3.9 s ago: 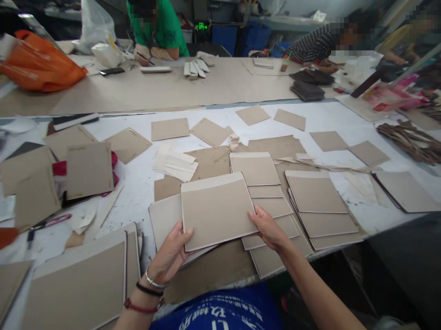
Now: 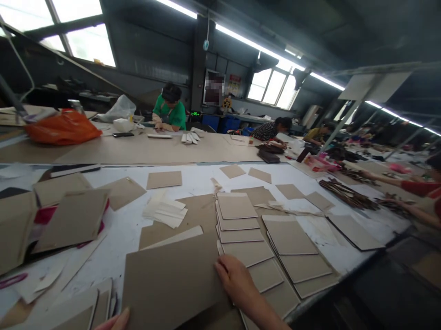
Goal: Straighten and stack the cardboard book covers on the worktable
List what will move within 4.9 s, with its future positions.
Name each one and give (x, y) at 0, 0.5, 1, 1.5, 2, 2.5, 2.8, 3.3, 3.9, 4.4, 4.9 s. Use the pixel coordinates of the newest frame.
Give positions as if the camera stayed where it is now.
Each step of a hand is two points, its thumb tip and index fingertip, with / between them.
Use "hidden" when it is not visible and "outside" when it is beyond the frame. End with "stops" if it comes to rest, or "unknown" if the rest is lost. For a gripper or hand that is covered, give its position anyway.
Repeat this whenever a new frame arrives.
right hand: (217, 265)/(218, 274) (214, 255)/(216, 254) (208, 260)/(210, 260) stops

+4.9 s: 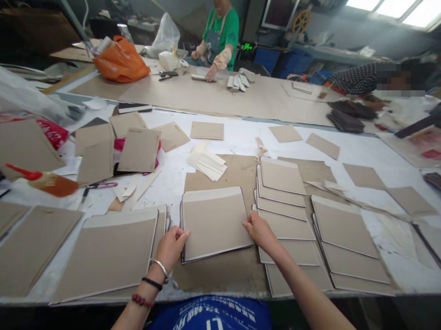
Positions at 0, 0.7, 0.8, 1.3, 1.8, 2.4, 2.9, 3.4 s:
left hand: (189, 232)/(184, 240) (184, 237)/(194, 225) (184, 239)/(202, 227) (186, 239)/(206, 229) (190, 239)/(207, 229) (212, 227)/(209, 207) (189, 232)/(183, 218) (189, 236)/(181, 220)
right hand: (247, 223)/(248, 222) (247, 223)/(249, 222) (247, 223)/(249, 222) (246, 224)/(248, 222) (222, 220)/(221, 202) (219, 222)/(216, 203) (245, 215)/(243, 212) (210, 226)/(215, 205)

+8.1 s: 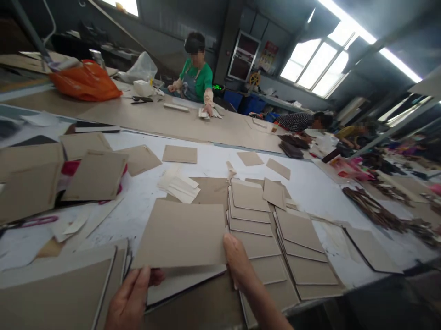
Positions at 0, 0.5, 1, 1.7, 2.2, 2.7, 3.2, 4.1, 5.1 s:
tan cardboard liner sheet: (182, 235) (188, 247) (188, 252) (189, 251) (188, 252) (187, 253) (189, 252) (186, 254) (191, 252)
right hand: (226, 232)/(221, 244) (221, 241)/(227, 251) (221, 245)/(224, 253) (220, 246)/(222, 253) (220, 245)/(222, 253) stops

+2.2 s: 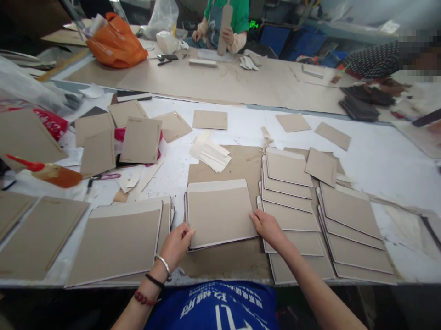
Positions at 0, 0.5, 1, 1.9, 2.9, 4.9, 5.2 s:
tan cardboard liner sheet: (220, 216) (217, 217) (220, 216) (217, 218) (223, 216) (231, 188) (272, 187)
pale grey book cover: (217, 185) (217, 185) (217, 185) (217, 185) (217, 185) (232, 170) (277, 168)
left hand: (194, 231)/(189, 238) (197, 231)/(190, 239) (195, 231)/(190, 238) (194, 231)/(189, 238) (185, 237)/(209, 223) unknown
right hand: (252, 215)/(253, 221) (251, 215)/(251, 220) (251, 215)/(251, 220) (251, 214)/(250, 219) (252, 215)/(250, 220) (267, 195)/(262, 189) (331, 181)/(328, 177)

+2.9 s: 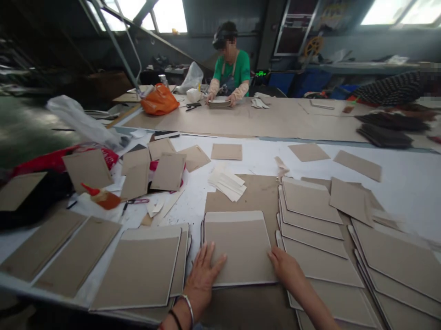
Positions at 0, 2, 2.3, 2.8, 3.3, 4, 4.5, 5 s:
tan cardboard liner sheet: (239, 250) (246, 220) (289, 221) (340, 222) (380, 223) (389, 243) (395, 241) (395, 241)
pale grey book cover: (234, 216) (247, 202) (293, 201) (344, 199) (381, 198) (376, 213) (384, 215) (384, 215)
tan cardboard liner sheet: (351, 201) (351, 201) (354, 198) (365, 180) outside outside (332, 223) (249, 233)
right hand: (271, 252)/(269, 258) (284, 231)/(278, 223) (362, 218)/(357, 212) (407, 199)/(397, 199) outside outside (402, 244)/(387, 245) (288, 240)/(285, 249)

